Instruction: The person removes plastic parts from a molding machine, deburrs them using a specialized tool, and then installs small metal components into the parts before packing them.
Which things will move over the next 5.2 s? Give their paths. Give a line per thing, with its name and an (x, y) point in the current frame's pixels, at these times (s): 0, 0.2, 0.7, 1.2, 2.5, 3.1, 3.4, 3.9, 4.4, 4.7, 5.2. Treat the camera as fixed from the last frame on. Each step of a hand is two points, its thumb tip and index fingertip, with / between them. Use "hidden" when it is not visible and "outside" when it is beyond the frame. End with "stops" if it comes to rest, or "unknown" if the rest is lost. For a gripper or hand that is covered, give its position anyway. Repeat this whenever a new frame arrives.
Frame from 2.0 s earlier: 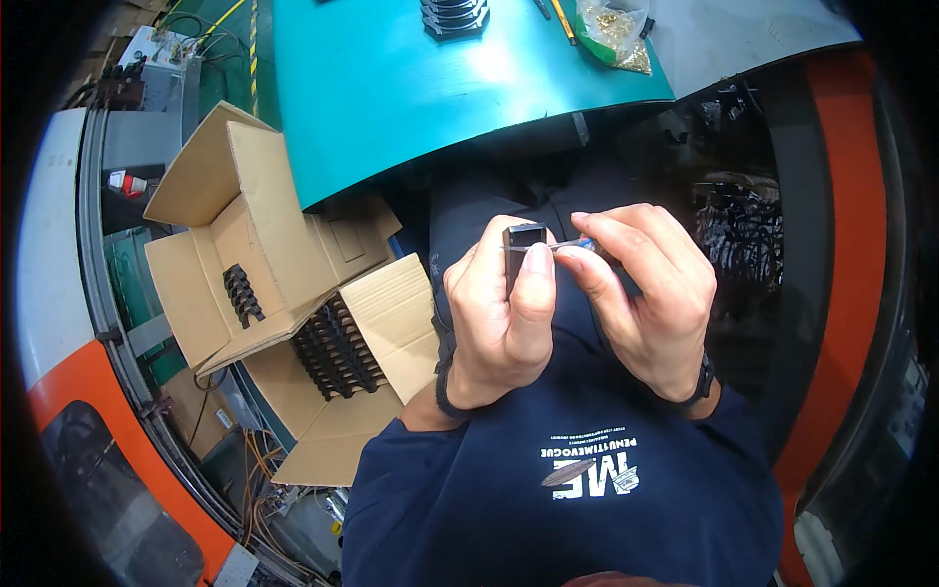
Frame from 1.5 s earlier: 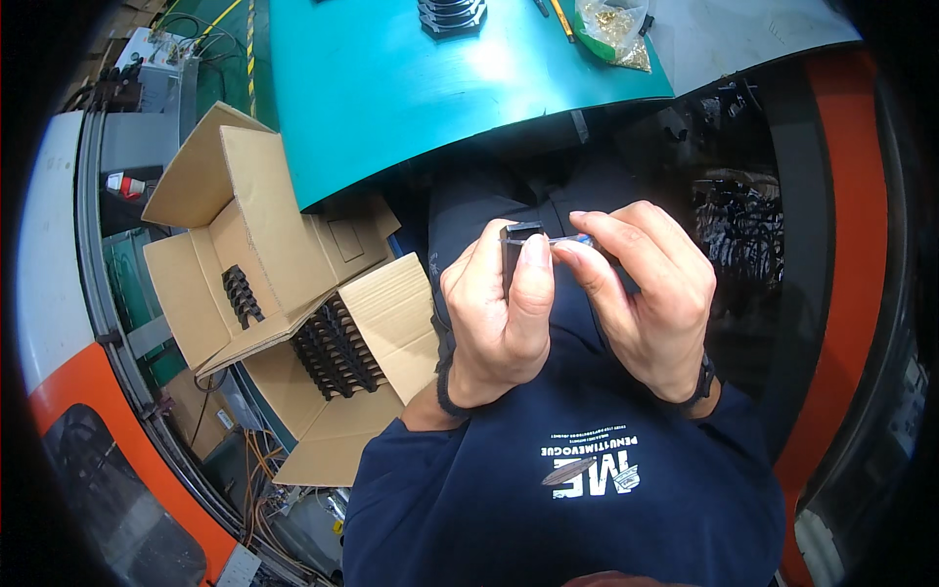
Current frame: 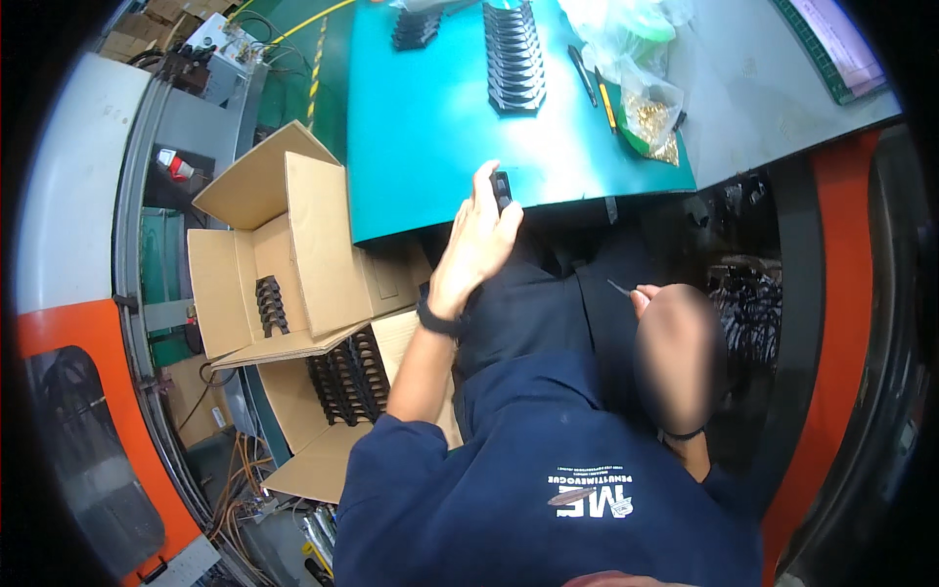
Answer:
black curved plastic part: (500, 191) (473, 129) (412, 57) stops
deburring knife: (625, 292) (615, 292) (621, 281) (606, 271) (627, 283) (621, 268) (597, 275) (564, 281) (558, 267) (561, 180) (549, 124)
stack of black plastic parts: (515, 79) (515, 79) (515, 79) (515, 79) (525, 115) (183, 123) (262, 232) (267, 255) (269, 258) (265, 259) (197, 302)
left hand: (512, 202)/(495, 170) (474, 141)/(467, 119) (408, 66)/(415, 58) (499, 99)/(494, 66) (532, 140)/(542, 84) (231, 116)/(164, 146) (247, 202)/(237, 248) (263, 216)/(260, 258) (265, 220)/(254, 250) (268, 218)/(255, 230) (220, 116)/(223, 116)
right hand: (640, 296)/(645, 290) (633, 299)/(638, 290) (635, 287)/(640, 283) (622, 276)/(627, 272) (637, 286)/(638, 281) (630, 268)/(633, 268) (609, 274)/(615, 274) (580, 282)/(592, 284) (573, 267)/(582, 266) (557, 192)/(567, 182) (571, 134)/(579, 116)

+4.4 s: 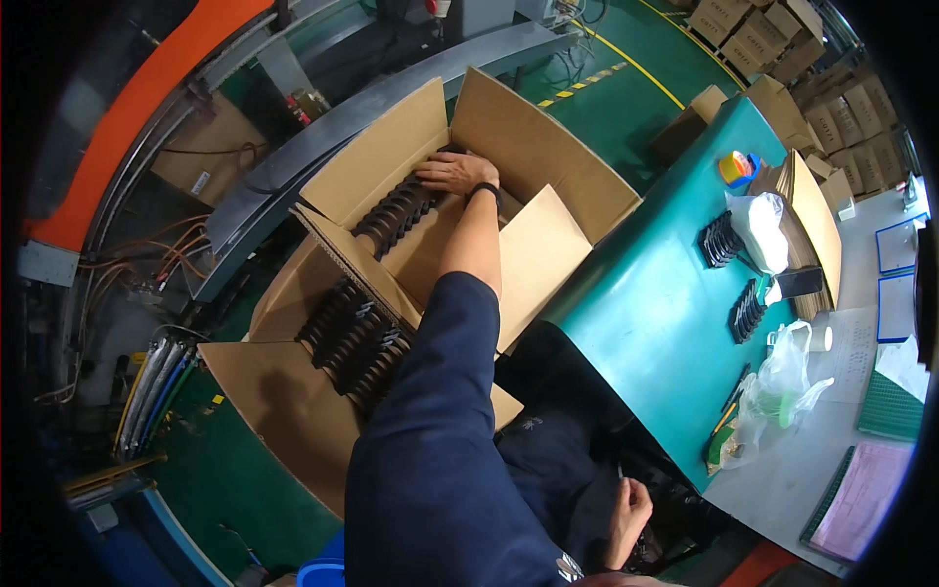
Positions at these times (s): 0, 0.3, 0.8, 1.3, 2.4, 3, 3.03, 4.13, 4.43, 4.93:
deburring knife: (621, 474) (672, 433) (700, 396) (691, 395) stops
left hand: (470, 152)/(433, 155) (477, 157)/(453, 144) (737, 230)/(720, 209) outside outside (759, 569)/(762, 561) (760, 568)/(764, 559) outside outside outside
right hand: (626, 482)/(626, 482) (663, 435)/(668, 432) (699, 413)/(712, 409) unknown

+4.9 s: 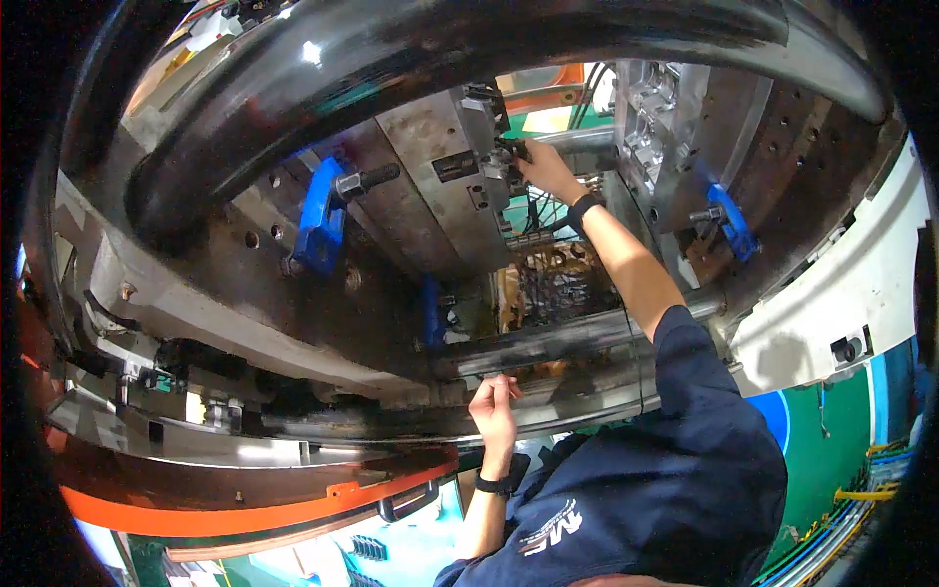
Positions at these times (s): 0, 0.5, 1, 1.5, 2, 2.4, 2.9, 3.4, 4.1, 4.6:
black molded plastic part: (509, 154) (519, 257) (490, 386) (508, 427) (514, 456) (448, 532) outside outside stops
black molded plastic part: (490, 103) (490, 103) (490, 103) (511, 84) (524, 69) (451, 576) (446, 548) (438, 563) stops
handful of small brass inserts: hidden hidden hidden hidden hidden hidden hidden hidden (419, 500) (495, 493)
left hand: (500, 377)/(512, 383) (517, 345)/(499, 318) (519, 381)/(528, 377) (534, 427)/(540, 428) (529, 460)/(523, 465) (472, 528)/(470, 532) outside (428, 504)/(425, 500) (426, 502)/(421, 493) (495, 513)/(497, 500)
right hand: (516, 156)/(514, 143) (532, 269)/(534, 248) (532, 165)/(532, 148) (523, 91)/(528, 88) (523, 85)/(524, 87) (477, 539)/(471, 526) (451, 544)/(455, 535) (467, 537)/(470, 527) (477, 511)/(482, 512) (477, 474)/(480, 494)

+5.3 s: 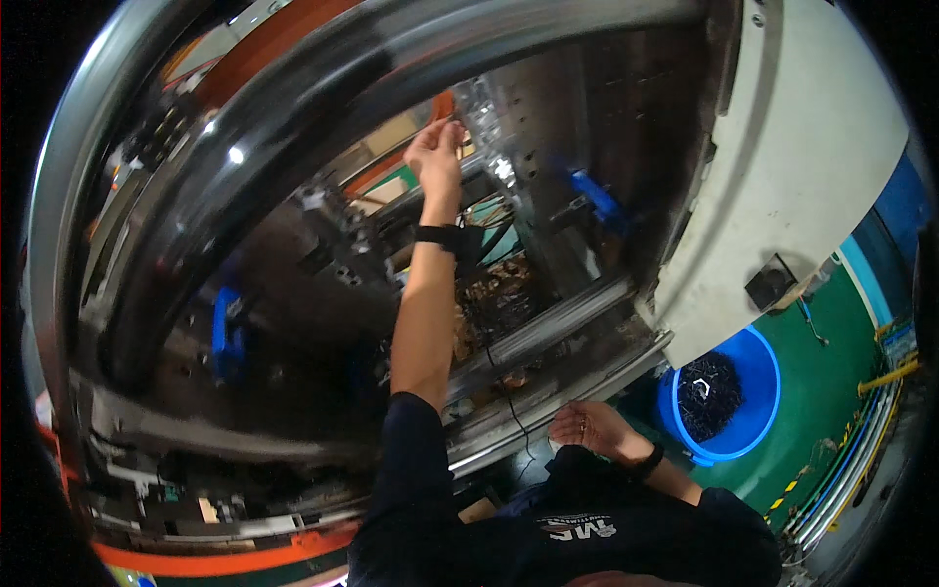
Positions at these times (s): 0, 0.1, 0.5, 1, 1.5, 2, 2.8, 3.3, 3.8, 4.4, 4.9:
handful of small brass inserts: (577, 427) (589, 419) (597, 412) (598, 407) (597, 404) (585, 312) (587, 323) (607, 344) (596, 345) (572, 298) (572, 303)
left hand: (450, 123)/(451, 121) (458, 100)/(460, 100) (445, 86)/(443, 88) (447, 85)/(448, 87) (453, 86)/(457, 83) (564, 225)/(559, 221) (485, 144)/(492, 142) (465, 90)/(467, 91) (468, 93)/(470, 91) (548, 250)/(549, 243) (558, 302)/(563, 296)
right hand: (574, 401)/(558, 417) (592, 396)/(574, 409) (598, 389)/(580, 400) (601, 385)/(583, 396) (599, 382)/(581, 393) (607, 274)/(574, 279) (603, 289)/(575, 296) (613, 317)/(592, 324) (602, 319)/(581, 327) (591, 261)/(562, 267) (584, 273)/(558, 279)

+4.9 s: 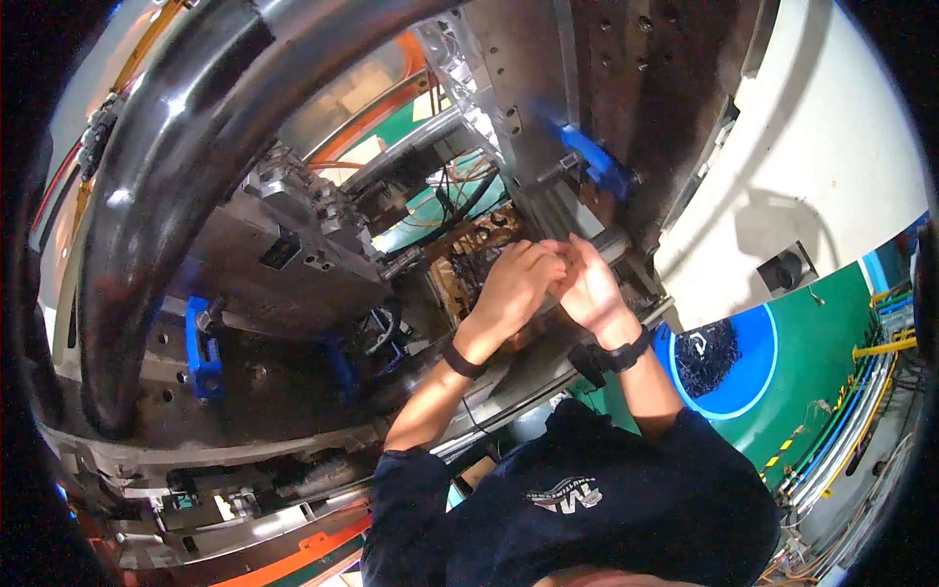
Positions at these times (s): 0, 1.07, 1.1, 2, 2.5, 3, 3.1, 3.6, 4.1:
handful of small brass inserts: (565, 270) (597, 317) (598, 317) (582, 271) (576, 282) (582, 310) stops
left hand: (550, 272)/(555, 266) (443, 76)/(443, 79) (446, 76)/(447, 79) (572, 296)/(575, 286) (546, 240)/(545, 235) (451, 93)/(452, 96) (454, 88)/(456, 91) stops
right hand: (576, 237)/(548, 245) (605, 285)/(583, 296) (605, 285)/(583, 295) (588, 240)/(558, 248) (591, 246)/(565, 252) (589, 272)/(562, 279) stops

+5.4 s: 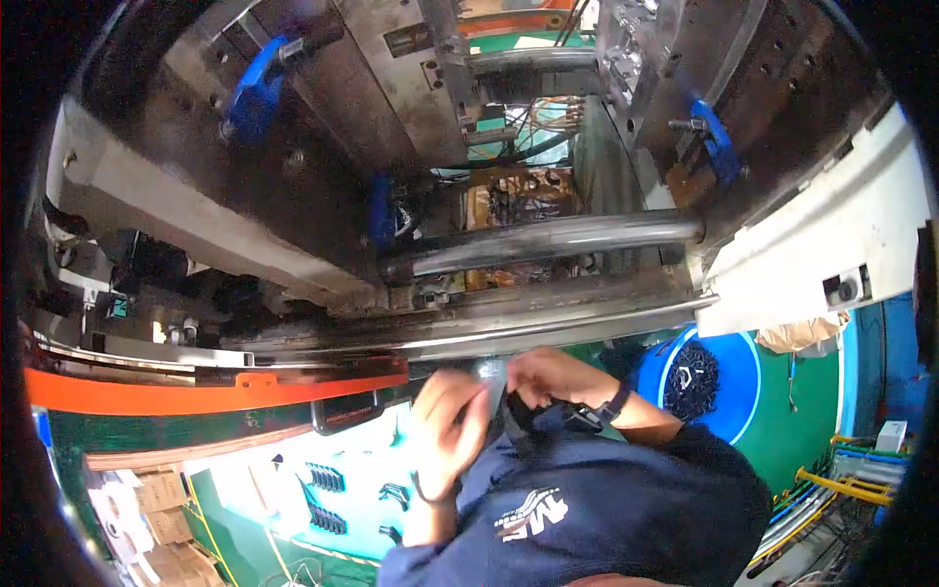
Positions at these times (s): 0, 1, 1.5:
orange sliding machine door: (205, 393) (442, 355) (568, 319)
left hand: (476, 392)/(474, 385) (571, 390)/(545, 374) (699, 370)/(712, 348)
right hand: (513, 363)/(515, 387) (538, 404)/(523, 402) (554, 383)/(550, 385)

